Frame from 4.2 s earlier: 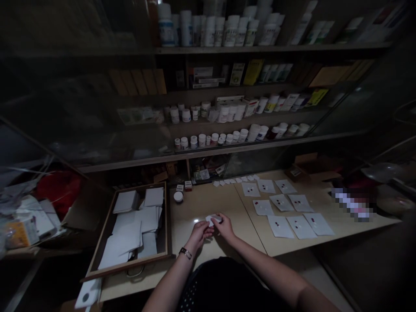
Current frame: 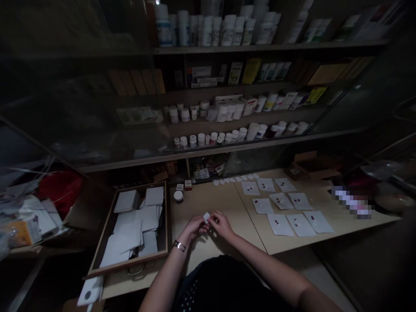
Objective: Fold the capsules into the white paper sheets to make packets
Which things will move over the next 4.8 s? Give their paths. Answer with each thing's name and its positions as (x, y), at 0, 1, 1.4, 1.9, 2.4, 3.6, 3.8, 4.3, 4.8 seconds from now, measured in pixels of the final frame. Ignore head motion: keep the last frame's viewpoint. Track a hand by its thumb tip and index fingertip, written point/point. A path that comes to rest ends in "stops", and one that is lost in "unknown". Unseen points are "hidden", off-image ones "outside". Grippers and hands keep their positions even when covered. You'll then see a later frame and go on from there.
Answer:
left hand: (209, 218)/(209, 221) (210, 219)/(207, 221) (211, 222)/(208, 223) (206, 227)/(208, 222) (207, 227)/(210, 225) (210, 224)/(209, 224) (212, 224)/(208, 225) (210, 226)/(211, 226) (208, 225)/(211, 226)

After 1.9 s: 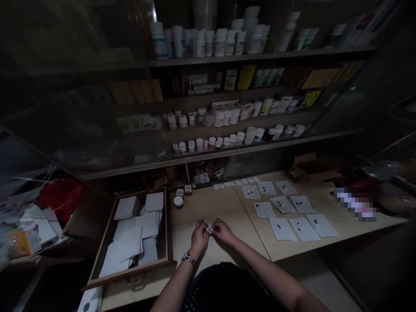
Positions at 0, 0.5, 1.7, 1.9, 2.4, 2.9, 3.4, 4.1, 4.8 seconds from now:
left hand: (207, 233)/(209, 228) (208, 233)/(211, 231) (210, 230)/(210, 230) (213, 230)/(209, 231) (210, 232)/(212, 232) (209, 231)/(211, 231) (212, 231)/(211, 233) (210, 225)/(204, 219) (211, 229)/(207, 228)
right hand: (212, 232)/(212, 231) (212, 231)/(212, 232) (212, 231)/(209, 229) (212, 231)/(210, 230) (213, 230)/(211, 232) (212, 231)/(210, 231) (212, 232)/(212, 232) (209, 225)/(209, 215) (210, 225)/(212, 227)

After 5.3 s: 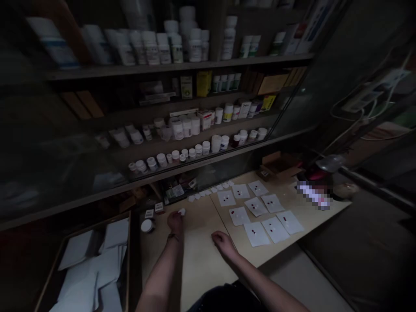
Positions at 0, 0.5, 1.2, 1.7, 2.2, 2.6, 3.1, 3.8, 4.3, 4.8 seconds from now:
small folded white paper packet: (182, 211) (186, 202) stops
white paper sheet with capsules: (239, 216) (239, 216) (239, 216) (241, 216) (233, 217) (199, 219) (185, 223) stops
white paper sheet with capsules: (226, 198) (226, 198) (226, 198) (226, 198) (226, 198) (226, 198) (226, 198) (227, 199) (216, 205) (201, 215)
left hand: (180, 213)/(179, 214) (193, 211)/(194, 207) (248, 239)/(244, 227) (237, 227)/(237, 225) (230, 228)/(230, 229) (196, 232)/(197, 232) (186, 235)/(188, 230) (223, 209)/(224, 209) (214, 220)/(213, 215) (199, 235)/(193, 227)
right hand: (213, 237)/(211, 238) (222, 229)/(218, 230) (263, 235)/(257, 233) (251, 215)/(246, 212) (239, 210)/(234, 210) (205, 211)/(201, 212) (195, 212)/(191, 212) (237, 210)/(231, 207) (227, 217)/(221, 212) (212, 228)/(207, 222)

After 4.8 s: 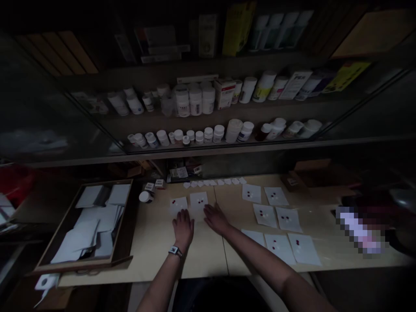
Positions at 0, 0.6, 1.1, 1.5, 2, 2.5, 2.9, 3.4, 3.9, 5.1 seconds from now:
white paper sheet with capsules: (252, 193) (252, 193) (251, 193) (238, 198) (216, 200) (212, 200) stops
white paper sheet with capsules: (265, 216) (265, 216) (265, 216) (265, 216) (265, 216) (265, 213) (256, 211) (229, 197) stops
white paper sheet with capsules: (254, 238) (254, 238) (254, 238) (254, 238) (254, 238) (254, 238) (254, 238) (254, 238) (254, 244) (174, 227)
left hand: (191, 220)/(187, 210) (201, 217)/(201, 206) (243, 211)/(244, 201) (235, 218)/(234, 210) (211, 234)/(213, 227) (215, 238)/(216, 229) (239, 247)/(239, 235) (216, 232)/(216, 220) (221, 240)/(223, 231) (168, 251)/(171, 239)
right hand: (205, 218)/(203, 210) (238, 206)/(235, 199) (253, 209)/(252, 203) (242, 215)/(241, 208) (219, 218)/(219, 211) (254, 226)/(252, 217) (255, 229)/(254, 219) (229, 214)/(228, 206) (254, 264)/(249, 251) (173, 250)/(174, 237)

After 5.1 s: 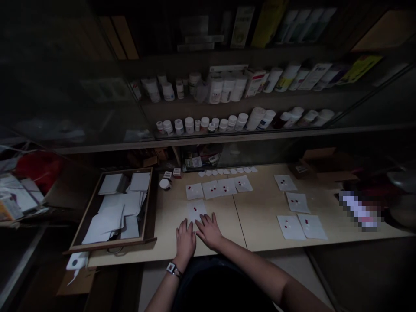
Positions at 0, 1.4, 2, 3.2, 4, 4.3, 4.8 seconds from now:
white paper sheet with capsules: (291, 227) (242, 208) (217, 209) stops
white paper sheet with capsules: (313, 226) (313, 226) (313, 226) (251, 211) (235, 204) stops
white paper sheet with capsules: (285, 182) (285, 182) (285, 182) (285, 182) (286, 181) (281, 184) (255, 202)
left hand: (191, 232)/(192, 223) (201, 230)/(202, 220) stops
right hand: (196, 232)/(195, 221) (242, 227)/(240, 219) (227, 225)/(225, 216) (249, 228)/(247, 219) (281, 194)/(282, 189) (273, 195)/(273, 193) (253, 219)/(251, 212)

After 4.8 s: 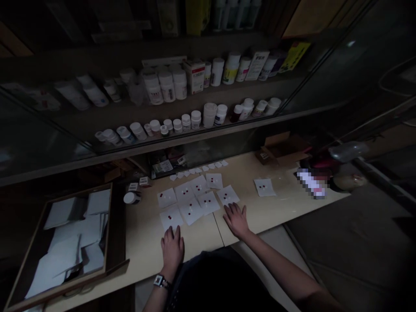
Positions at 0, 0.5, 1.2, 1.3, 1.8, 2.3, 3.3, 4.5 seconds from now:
white paper sheet with capsules: (265, 187) (265, 187) (252, 205) (249, 210) (237, 219) stops
dark medicine bottle: (132, 198) (132, 198) (132, 198) (132, 198) (132, 198) (132, 200) (170, 250) (154, 261)
white bottle cap: (129, 198) (129, 198) (129, 198) (129, 198) (129, 198) (130, 197) (171, 247) (155, 239)
left hand: (178, 237)/(178, 227) (178, 237)/(178, 227) (172, 237)/(171, 229) (168, 240)/(167, 231) (155, 236)/(154, 228) (140, 195)/(135, 195) (175, 250)/(174, 238) (150, 284)/(161, 262)
right hand: (226, 214)/(225, 207) (250, 200)/(250, 195) (247, 218)/(248, 210) (242, 225)/(243, 216) (233, 232)/(233, 223) (179, 237)/(173, 234) (170, 243)/(173, 231) (162, 240)/(159, 237)

